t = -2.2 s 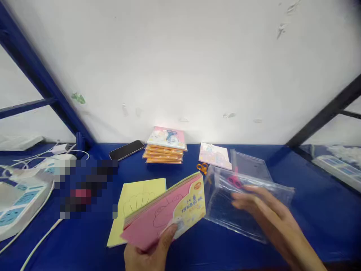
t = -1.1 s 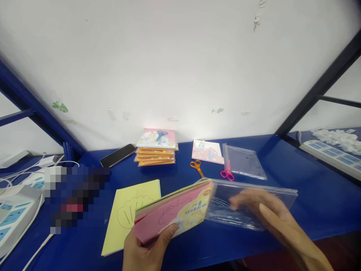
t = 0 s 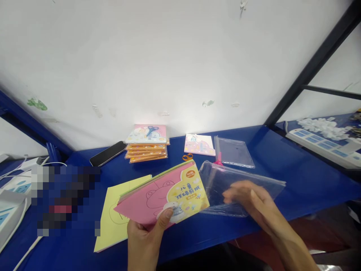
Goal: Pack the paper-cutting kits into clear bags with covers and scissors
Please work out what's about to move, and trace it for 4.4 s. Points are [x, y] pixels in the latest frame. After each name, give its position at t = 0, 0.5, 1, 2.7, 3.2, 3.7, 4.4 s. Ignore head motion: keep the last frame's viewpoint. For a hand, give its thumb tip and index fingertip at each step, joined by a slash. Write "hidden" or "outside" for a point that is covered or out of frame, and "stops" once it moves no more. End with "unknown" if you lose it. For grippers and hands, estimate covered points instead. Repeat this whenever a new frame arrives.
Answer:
pink paper stack with yellow cover: [164, 197] [169, 202] [180, 211] [185, 227] [191, 237] [174, 226] [174, 205]
clear plastic bag: [240, 190] [241, 193] [245, 195] [243, 201] [235, 198] [240, 198] [259, 217]
left hand: [172, 201]/[161, 191] [174, 210]/[165, 202] [182, 215]/[172, 211] [189, 229]/[183, 219] [187, 243]/[188, 229] [179, 215]/[177, 218] [186, 212]/[174, 198]
right hand: [249, 189]/[230, 187] [250, 192]/[229, 190] [257, 195]/[236, 197] [244, 238]/[243, 241] [249, 195]/[242, 187] [258, 199]/[254, 194] [260, 188]/[252, 186]

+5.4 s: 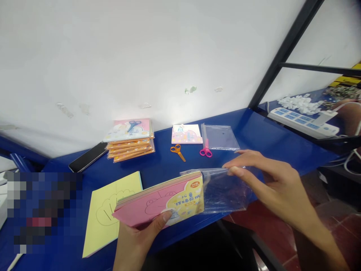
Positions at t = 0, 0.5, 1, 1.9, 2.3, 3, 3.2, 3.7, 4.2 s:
pink paper stack with yellow cover: [161, 201] [172, 203] [174, 232] [182, 215] [190, 221] [184, 193] stops
clear plastic bag: [217, 190] [207, 191] [183, 219] [182, 214] [190, 221] [184, 192] stops
orange scissors: [178, 152] [178, 152] [178, 152] [178, 152] [176, 150] [178, 156] [183, 159] [177, 158] [179, 159]
left hand: [169, 206]/[158, 194] [173, 206]/[169, 201] [154, 249]/[159, 223] [167, 186]/[166, 185] [172, 195]/[170, 179] [177, 183]/[175, 171] [177, 183]/[175, 171] [176, 181]/[174, 171] [176, 181]/[174, 179]
right hand: [233, 170]/[228, 171] [223, 184]/[218, 177] [210, 199]/[194, 195] [203, 157]/[192, 155] [175, 153]/[182, 149] [183, 156]/[183, 157] [184, 156]/[185, 160] [178, 154]/[179, 159] [180, 155]/[182, 159]

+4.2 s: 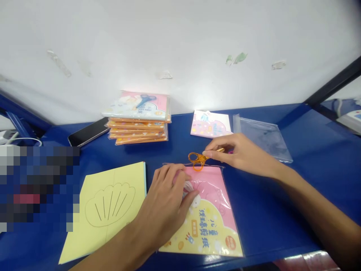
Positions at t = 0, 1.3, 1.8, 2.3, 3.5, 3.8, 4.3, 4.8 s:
pink paper stack with yellow cover: [202, 209] [201, 210] [201, 210] [199, 196] stops
clear plastic bag: [202, 208] [201, 208] [201, 209] [199, 194] stops
orange scissors: [201, 159] [199, 190] [201, 194] stops
left hand: [193, 188]/[190, 184] [184, 185]/[194, 170] [184, 185]/[193, 172] [176, 171]/[177, 152] [167, 170]/[174, 167] [176, 175]/[183, 171] [193, 187]/[195, 170] [181, 181]/[184, 175]
right hand: [205, 153]/[205, 159] [201, 164]/[196, 168] [206, 171]/[201, 162] [207, 154]/[206, 158] [212, 162]/[204, 164] [209, 167]/[198, 165] [207, 166]/[197, 166] [222, 161]/[207, 166]

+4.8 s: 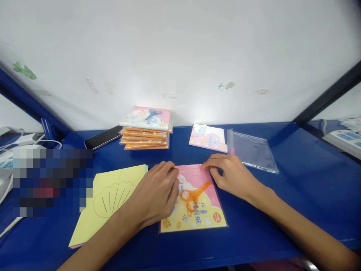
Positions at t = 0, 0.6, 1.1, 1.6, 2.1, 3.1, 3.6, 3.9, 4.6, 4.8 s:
pink paper stack with yellow cover: [193, 197] [194, 196] [201, 171] [194, 145] stops
clear plastic bag: [193, 197] [194, 196] [201, 171] [194, 145] stops
orange scissors: [194, 196] [196, 193] [205, 169] [195, 144] stops
purple rabbit cover: [208, 138] [205, 137] [229, 109] [236, 109] [177, 198] [187, 194] [194, 221] [203, 222] [190, 220] [189, 219]
yellow paper stack with shell drawing: [111, 201] [111, 201] [111, 201] [111, 201] [111, 201] [119, 201] [102, 213] [163, 217] [172, 211] [172, 212]
left hand: [178, 182]/[180, 178] [209, 246]/[199, 184] [214, 198]/[206, 163] [198, 170]/[200, 161] [90, 227]/[75, 209] [112, 214]/[96, 210] [93, 235]/[87, 201] [159, 229]/[144, 210] [167, 221]/[165, 206] [165, 217]/[160, 203]
right hand: [213, 168]/[201, 172] [206, 148]/[207, 132] [236, 120]/[239, 107] [239, 130]/[244, 109] [194, 217]/[182, 191] [204, 202]/[189, 170] [211, 197]/[209, 204] [209, 196]/[201, 198] [196, 194]/[218, 200] [196, 193]/[217, 198]

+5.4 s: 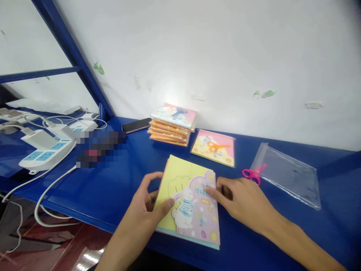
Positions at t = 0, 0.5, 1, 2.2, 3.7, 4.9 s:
purple rabbit cover: [196, 209] [211, 186] [211, 184] [213, 183] [238, 204] [220, 198]
yellow paper stack with shell drawing: [185, 197] [197, 180] [198, 178] [199, 178] [212, 197] [203, 190]
clear plastic bag: [286, 175] [286, 175] [286, 175] [286, 175] [274, 168] [259, 205]
left hand: [179, 193]/[166, 174] [180, 187]/[176, 173] [191, 186]/[183, 174] [197, 184]/[188, 173] [208, 202]/[196, 187] [209, 189]/[194, 180]
right hand: [206, 188]/[224, 199] [216, 184]/[209, 176] [214, 186]/[218, 160] [226, 185]/[234, 165] [267, 146]/[276, 146] [240, 167]/[239, 168]

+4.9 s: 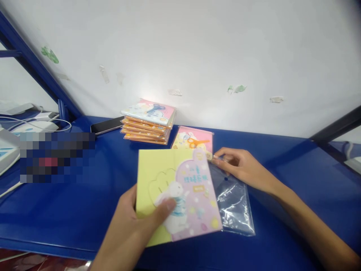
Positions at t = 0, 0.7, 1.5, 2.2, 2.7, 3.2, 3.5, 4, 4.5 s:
purple rabbit cover: [193, 199] [165, 189] [196, 209] [162, 175] [155, 174] [160, 165] [158, 161] [171, 177] [167, 193]
yellow paper stack with shell drawing: [174, 194] [149, 184] [180, 198] [149, 162] [140, 162] [145, 153] [145, 150] [149, 171] [153, 179]
clear plastic bag: [231, 199] [215, 198] [225, 204] [208, 196] [205, 195] [202, 202] [199, 206] [207, 211] [204, 209]
left hand: [179, 192]/[168, 183] [159, 186]/[150, 178] [187, 208]/[179, 193] [147, 172]/[145, 156] [146, 170]/[140, 159] [151, 165]/[143, 153] [152, 163]/[142, 149] [158, 174]/[147, 162] [159, 182]/[157, 168]
right hand: [214, 163]/[215, 164] [211, 165]/[212, 168] [211, 164]/[210, 163] [213, 168]/[213, 163] [210, 165]/[206, 163] [205, 171]/[201, 171] [204, 175]/[199, 175] stops

